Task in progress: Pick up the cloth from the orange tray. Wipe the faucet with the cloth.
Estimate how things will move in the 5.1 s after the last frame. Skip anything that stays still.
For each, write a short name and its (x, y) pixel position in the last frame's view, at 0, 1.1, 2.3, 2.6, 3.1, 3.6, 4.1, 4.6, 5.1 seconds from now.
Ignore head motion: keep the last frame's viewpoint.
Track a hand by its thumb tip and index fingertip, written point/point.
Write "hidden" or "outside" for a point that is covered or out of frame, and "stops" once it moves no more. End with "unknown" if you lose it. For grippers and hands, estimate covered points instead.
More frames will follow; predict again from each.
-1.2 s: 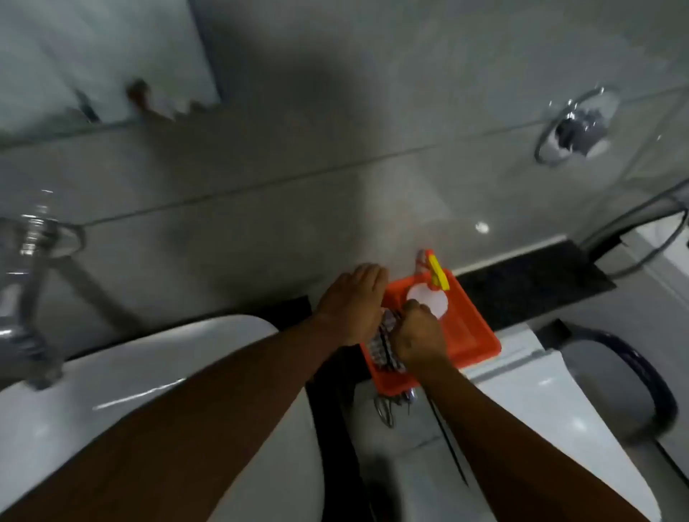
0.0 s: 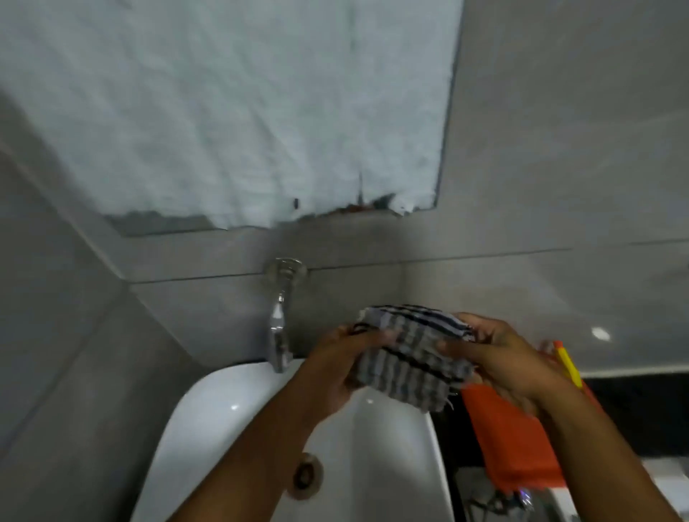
black and white checkered cloth: (413, 354) (300, 287) (275, 368) (286, 371) (298, 297) (301, 294) (295, 302) (286, 348) (294, 309)
left hand: (394, 341)/(395, 331) (285, 260)/(267, 261) (266, 349)/(268, 342) (259, 355)/(275, 342) (290, 280)/(275, 285) (294, 270)/(282, 278) (278, 276)/(287, 287) (260, 322)/(279, 332) (279, 273)/(291, 290)
right hand: (435, 349)/(424, 327) (356, 280)/(366, 233) (351, 276)/(365, 230) (349, 277)/(366, 229) (345, 278)/(364, 231) (348, 281)/(364, 232) (349, 282)/(366, 231) (349, 288)/(364, 231) (351, 291)/(368, 233)

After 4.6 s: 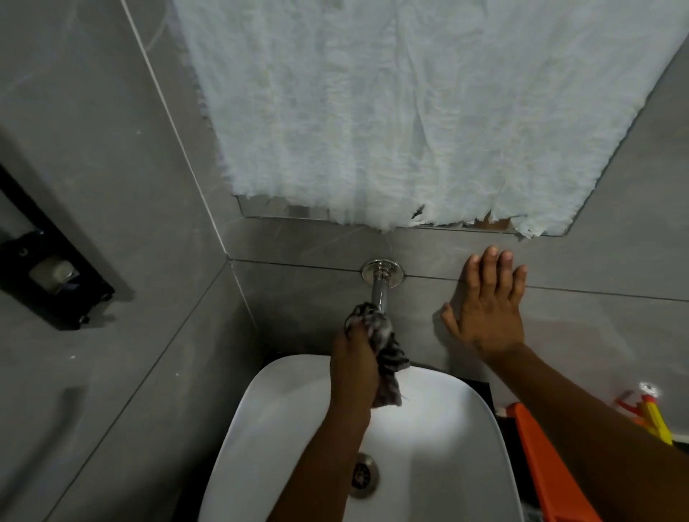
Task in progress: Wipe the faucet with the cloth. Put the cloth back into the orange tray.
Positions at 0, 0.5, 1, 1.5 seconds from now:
black and white checkered cloth: (382, 352) (392, 314) (374, 399) (518, 437)
left hand: (361, 322)/(375, 335) (386, 277)/(389, 295) (332, 342)/(384, 351) (494, 408)/(492, 383)
right hand: (443, 303)/(479, 250) (444, 306)/(481, 252) (390, 375)/(384, 383) (537, 453)/(534, 442)

